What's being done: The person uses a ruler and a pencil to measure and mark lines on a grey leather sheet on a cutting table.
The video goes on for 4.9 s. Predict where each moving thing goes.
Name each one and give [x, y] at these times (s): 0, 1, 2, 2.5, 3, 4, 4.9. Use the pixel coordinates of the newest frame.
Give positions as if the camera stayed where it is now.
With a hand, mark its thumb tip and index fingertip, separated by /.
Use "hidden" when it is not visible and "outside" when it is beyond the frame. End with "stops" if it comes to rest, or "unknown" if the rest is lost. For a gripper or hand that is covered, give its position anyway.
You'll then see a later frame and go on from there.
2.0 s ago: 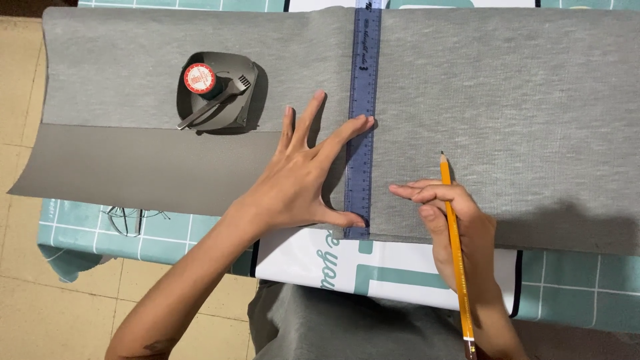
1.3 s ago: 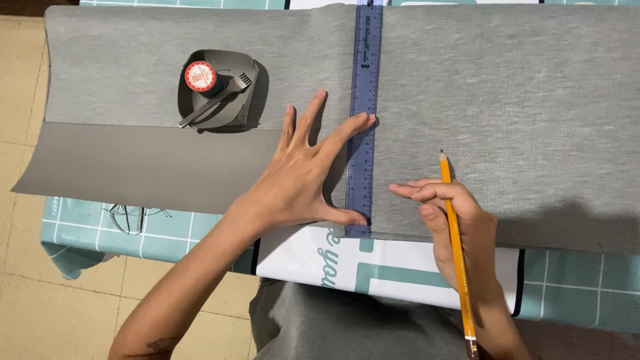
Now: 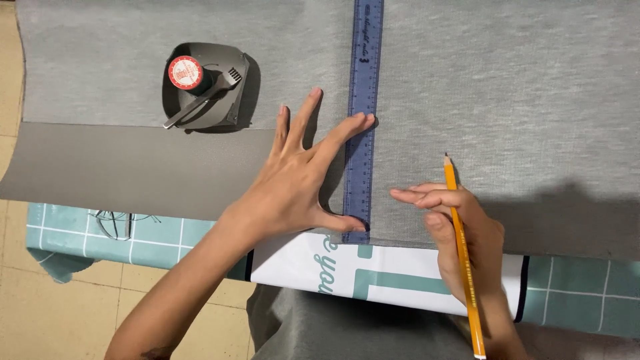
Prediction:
blue transparent ruler: [362, 112] [362, 124] stops
yellow pencil: [464, 260] [494, 259] [478, 222] [477, 221] [479, 222] stops
right hand: [431, 208]/[422, 208] [463, 218]/[439, 206] [405, 194]/[418, 221] stops

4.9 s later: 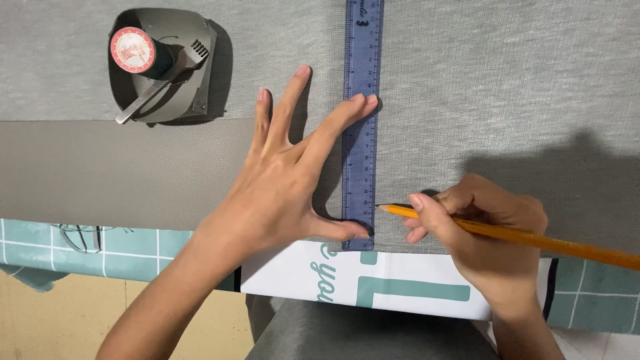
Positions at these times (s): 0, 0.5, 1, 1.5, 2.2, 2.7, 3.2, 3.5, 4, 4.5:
yellow pencil: [512, 235] [512, 233] [510, 231] [511, 231] [451, 272] [442, 266] [446, 266] [529, 261] [493, 268] [403, 227]
right hand: [413, 193]/[433, 228] [416, 194]/[431, 228] [416, 194]/[437, 231] [415, 192]/[431, 231] [374, 230]/[388, 212] [375, 229]/[386, 205] [384, 221]/[391, 203] [455, 182]/[434, 162] [431, 204]/[410, 180] [359, 227]/[398, 189]

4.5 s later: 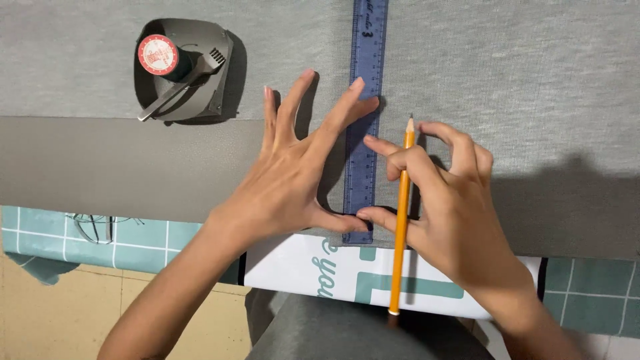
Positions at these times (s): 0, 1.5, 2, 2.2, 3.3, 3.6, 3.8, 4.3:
left hand: [374, 236]/[355, 89] [233, 159]/[264, 140] [278, 186]/[265, 144] [277, 187]/[266, 143] [275, 188]/[267, 142] [276, 188]/[267, 142] [276, 188]/[267, 141] [344, 233]/[317, 124]

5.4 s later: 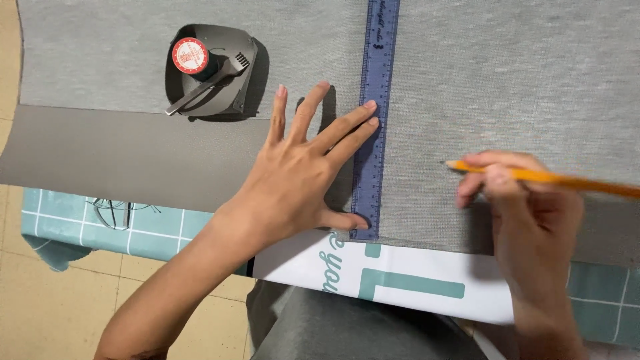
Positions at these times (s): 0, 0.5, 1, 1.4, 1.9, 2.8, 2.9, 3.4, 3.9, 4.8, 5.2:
yellow pencil: [560, 180] [519, 146] [517, 146] [519, 147] [502, 149] [455, 160] [453, 159] [453, 152] [453, 107] [464, 56] [480, 54]
right hand: [492, 166]/[464, 176] [409, 190]/[410, 198] [406, 183]/[405, 195] [413, 179]/[409, 193] [402, 196]/[402, 212] [386, 216]/[392, 230] [384, 217]/[391, 229] [387, 210]/[390, 221] [387, 183]/[388, 183] [400, 106]/[399, 113] [407, 96]/[406, 104]

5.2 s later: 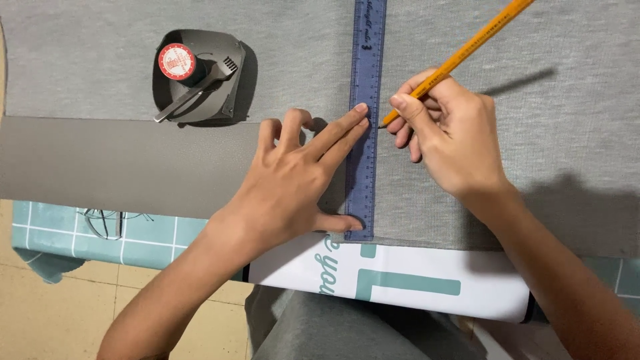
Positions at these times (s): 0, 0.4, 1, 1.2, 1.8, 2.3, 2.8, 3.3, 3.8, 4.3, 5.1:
blue transparent ruler: [364, 112] [364, 112] [363, 112] [363, 112] [363, 112] [363, 111] [363, 112] [363, 112] [324, 114] [343, 190] [464, 207]
yellow pencil: [465, 52] [461, 64] [422, 110] [410, 122] [408, 114] [468, 52] [523, 126] [521, 134] [570, 172] [549, 230] [471, 207]
left hand: [355, 230]/[361, 120] [355, 231]/[360, 120] [355, 231]/[360, 120] [356, 231]/[359, 120] [355, 230]/[361, 120] [356, 231]/[360, 120] [355, 231]/[361, 119] [355, 230]/[360, 120] [354, 250]/[330, 147] [366, 285]/[341, 248] [288, 192]/[270, 159]
right hand: [395, 96]/[394, 103] [392, 119]/[389, 125] [376, 183]/[378, 186] [372, 195]/[373, 203] [371, 187]/[373, 195] [397, 111]/[390, 117] [394, 105]/[421, 137] [391, 116]/[414, 145] [484, 123]/[483, 130] [466, 164]/[460, 159] [447, 195]/[483, 181]

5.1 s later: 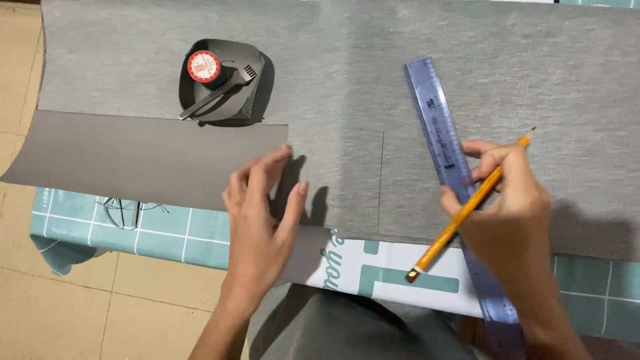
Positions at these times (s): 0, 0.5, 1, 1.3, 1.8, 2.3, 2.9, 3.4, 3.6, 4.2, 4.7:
blue transparent ruler: [464, 205] [448, 219] [321, 198] [352, 225] [361, 158] [510, 175] [441, 126] [399, 119] [398, 119] [403, 118] [405, 119]
yellow pencil: [471, 205] [506, 258] [479, 252] [446, 264] [540, 271] [526, 191] [464, 197] [444, 178] [444, 183] stops
left hand: [302, 185]/[287, 155] [294, 188]/[292, 160] [331, 163]/[291, 89] [377, 202]/[355, 153] [304, 135]/[266, 113] [394, 249]/[372, 251] [407, 262]/[387, 244] [399, 271]/[403, 241] [394, 269]/[398, 239] [389, 266]/[392, 237] [389, 262]/[393, 236]
right hand: [448, 195]/[481, 180] [441, 222]/[487, 209] [421, 208]/[468, 206] [397, 227]/[438, 223] [481, 244]/[516, 234] [485, 155]/[538, 162] [413, 195]/[427, 150] [402, 175]/[408, 128] [401, 181]/[402, 124] [396, 198]/[408, 126] [396, 196]/[405, 127]

